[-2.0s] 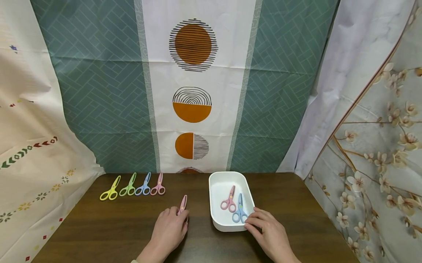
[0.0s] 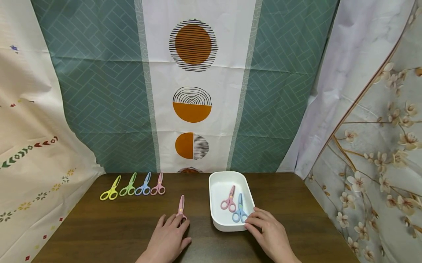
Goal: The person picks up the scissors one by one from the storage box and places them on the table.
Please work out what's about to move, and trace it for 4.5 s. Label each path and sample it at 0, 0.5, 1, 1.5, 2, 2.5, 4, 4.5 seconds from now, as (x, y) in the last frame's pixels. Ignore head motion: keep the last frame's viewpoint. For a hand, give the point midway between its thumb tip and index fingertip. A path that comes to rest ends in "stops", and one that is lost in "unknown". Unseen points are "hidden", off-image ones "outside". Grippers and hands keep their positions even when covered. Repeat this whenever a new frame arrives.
pink scissors: (181, 209) (181, 209) (181, 205) (179, 200) (178, 195) (176, 190) (175, 184) (175, 184)
left hand: (188, 232) (189, 232) (187, 226) (187, 219) (185, 210) (183, 204) (181, 196) (181, 195)

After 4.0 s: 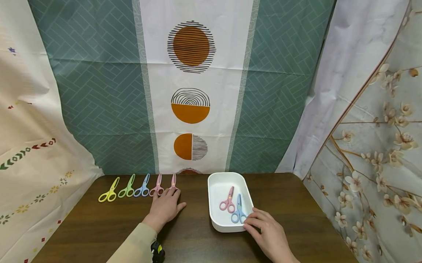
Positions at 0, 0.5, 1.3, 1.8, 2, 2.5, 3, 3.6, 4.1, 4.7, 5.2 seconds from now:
left hand: (180, 198) (180, 196) (191, 196) (201, 197) (206, 198) (216, 201) (224, 201) (228, 203) (229, 205) (231, 209) (233, 213)

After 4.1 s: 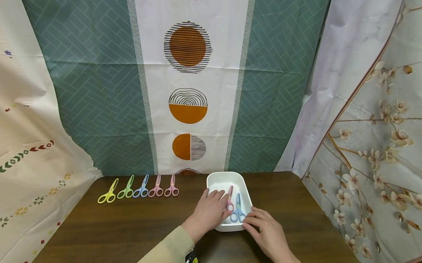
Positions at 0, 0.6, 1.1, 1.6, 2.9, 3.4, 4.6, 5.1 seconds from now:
left hand: (228, 204) (230, 208) (231, 212) (232, 212) (228, 210) stops

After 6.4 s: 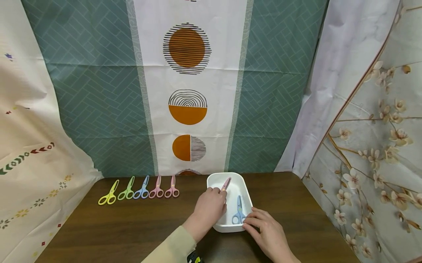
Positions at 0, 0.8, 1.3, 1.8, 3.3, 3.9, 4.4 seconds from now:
pink scissors: (224, 189) (208, 187) (196, 190) (189, 199) (187, 209) stops
left hand: (222, 201) (208, 199) (196, 201) (189, 210) (187, 221) (190, 229) (194, 230)

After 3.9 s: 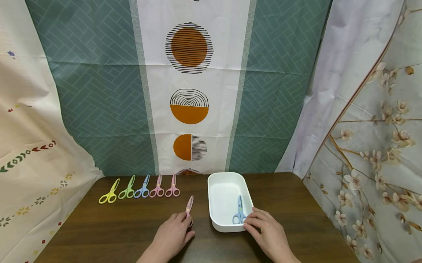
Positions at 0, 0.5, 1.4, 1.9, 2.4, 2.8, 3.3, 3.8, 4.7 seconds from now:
pink scissors: (188, 210) (189, 210) (190, 198) (190, 193) (190, 189) stops
left hand: (191, 229) (195, 230) (196, 213) (197, 206) (197, 201) (197, 199) (198, 199) (196, 197) (217, 198)

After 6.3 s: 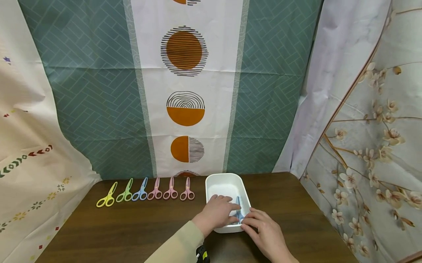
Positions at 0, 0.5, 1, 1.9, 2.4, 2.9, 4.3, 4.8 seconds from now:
blue scissors: (238, 211) (238, 209) (237, 207) (230, 203) (229, 202) (229, 202) (209, 191) (193, 195)
left hand: (238, 216) (238, 220) (237, 219) (230, 217) (225, 214) (225, 213) (207, 201) (192, 205)

